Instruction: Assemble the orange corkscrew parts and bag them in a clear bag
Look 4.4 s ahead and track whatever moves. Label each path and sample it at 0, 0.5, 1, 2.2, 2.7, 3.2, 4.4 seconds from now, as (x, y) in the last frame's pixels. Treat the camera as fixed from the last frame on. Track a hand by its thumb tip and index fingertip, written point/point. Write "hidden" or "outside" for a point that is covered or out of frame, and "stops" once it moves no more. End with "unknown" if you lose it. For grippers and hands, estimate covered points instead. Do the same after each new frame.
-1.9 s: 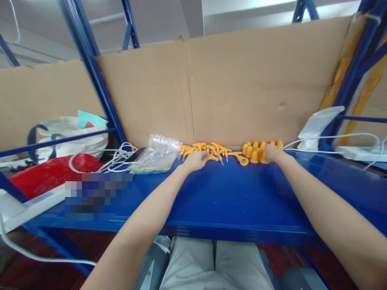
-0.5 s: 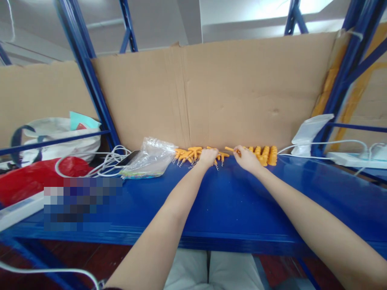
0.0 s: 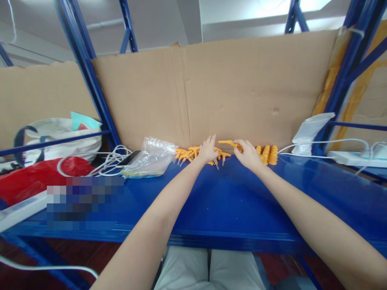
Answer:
assembled orange corkscrew: (233, 144) (224, 151) (218, 154) hidden hidden hidden hidden
left hand: (216, 149)/(217, 135) (212, 154)/(212, 154) (211, 157)/(212, 157) (204, 162)/(205, 163) (201, 161)/(207, 159) (207, 161)/(211, 156) (201, 163)/(210, 162)
right hand: (235, 148)/(231, 143) (225, 149)/(221, 145) (221, 152)/(220, 152) (246, 155)/(239, 145) (242, 157)/(240, 153) (243, 160)/(241, 153) (249, 147)/(247, 149)

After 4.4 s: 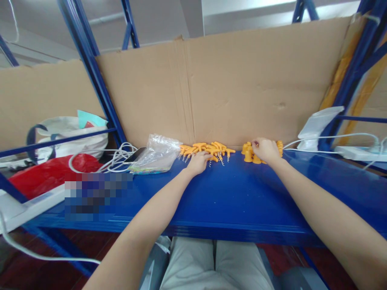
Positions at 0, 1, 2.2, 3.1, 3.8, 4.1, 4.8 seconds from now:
orange T-handle with metal spiral: hidden (210, 159) (212, 169) (212, 159) stops
orange corkscrew sleeve: (250, 151) (248, 152) (238, 158) (232, 159) (229, 158) stops
left hand: (205, 160)/(213, 158) (206, 163)/(213, 162) (211, 170)/(210, 169) (210, 163)/(209, 159) (211, 163)/(210, 159) stops
right hand: (253, 143)/(251, 145) (250, 148)/(249, 152) (237, 156)/(237, 152) (234, 160)/(229, 158) (229, 160)/(222, 156) (230, 160)/(227, 152) (231, 157)/(230, 154)

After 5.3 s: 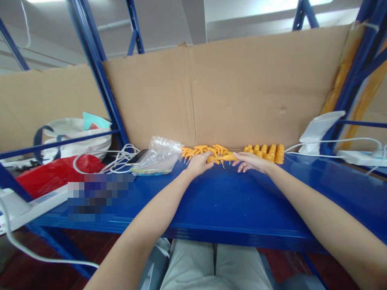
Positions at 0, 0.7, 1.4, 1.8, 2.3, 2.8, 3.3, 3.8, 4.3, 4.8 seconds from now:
orange T-handle with metal spiral: (212, 160) (213, 159) (214, 159) (213, 160) (212, 160) (222, 158) (242, 161) stops
orange corkscrew sleeve: (229, 158) (229, 158) (231, 159) (230, 159) (228, 159) (229, 168) (250, 168) stops
orange T-handle with metal spiral: hidden hidden hidden hidden hidden hidden hidden hidden (224, 150) (228, 135)
left hand: (212, 161)/(212, 158) (212, 161)/(212, 157) (213, 162)/(213, 157) (213, 162)/(213, 158) (212, 162)/(212, 159) (215, 158)/(223, 156) (241, 160)/(242, 163) (235, 156)/(240, 155) (227, 157)/(230, 158) (227, 136)/(230, 137)
right hand: (230, 153)/(231, 159) (229, 157)/(230, 160) (231, 149)/(237, 165) (231, 149)/(235, 165) (238, 145)/(239, 161) (254, 152)/(255, 155) (256, 151)/(255, 152) (256, 155)/(256, 152) unknown

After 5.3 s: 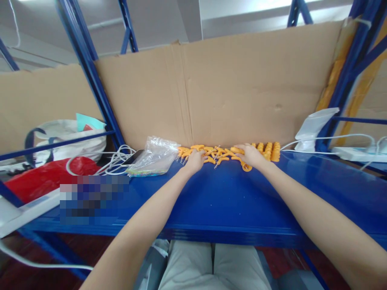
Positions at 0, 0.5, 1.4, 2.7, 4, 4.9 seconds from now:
orange T-handle with metal spiral: (201, 153) (203, 157) (210, 160) stops
orange corkscrew sleeve: (238, 151) (230, 158) (227, 158) (225, 157) stops
left hand: (205, 155)/(206, 154) (204, 160)/(206, 159) (210, 162)/(212, 159) stops
right hand: (236, 153)/(232, 147) (231, 162)/(226, 157) (227, 161)/(222, 159) (225, 153)/(229, 161) (226, 160)/(226, 157) (225, 162)/(226, 158)

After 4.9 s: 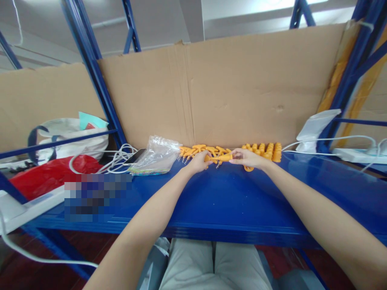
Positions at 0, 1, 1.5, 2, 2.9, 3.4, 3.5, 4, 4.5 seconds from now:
orange T-handle with metal spiral: (210, 159) (226, 140) (228, 144) (223, 146) (233, 152) stops
orange corkscrew sleeve: (226, 157) (241, 142) (241, 145) (237, 148) (238, 160) stops
left hand: (212, 163)/(211, 158) (220, 165)/(225, 159) (221, 160)/(226, 156) (219, 151)/(220, 148) (218, 160)/(212, 164) (217, 167)/(213, 164) (218, 168)/(212, 168) (219, 169)/(214, 172) (220, 169)/(214, 171)
right hand: (227, 162)/(227, 158) (241, 145)/(242, 141) (241, 148)/(240, 142) (242, 151)/(237, 148) (236, 162)/(234, 159) (258, 145)/(255, 141) (261, 147)/(259, 139) (257, 154)/(255, 152) (252, 153)/(254, 149)

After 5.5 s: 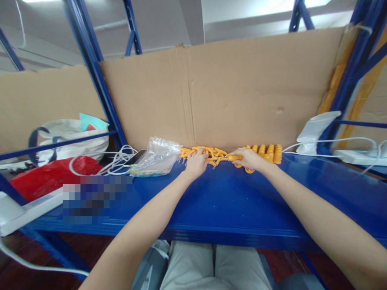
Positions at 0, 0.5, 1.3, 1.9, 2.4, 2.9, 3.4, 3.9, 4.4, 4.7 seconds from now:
orange T-handle with metal spiral: (207, 160) (210, 161) (213, 160) stops
orange corkscrew sleeve: (235, 158) (236, 158) (227, 157) stops
right hand: (232, 161)/(227, 157) (233, 161)/(228, 157) (229, 160)/(225, 149) (227, 160)/(226, 156) (228, 156)/(230, 165) (227, 156)/(229, 165) (228, 163)/(227, 160) (226, 155)/(229, 162) (227, 147)/(233, 166) (227, 146)/(233, 166)

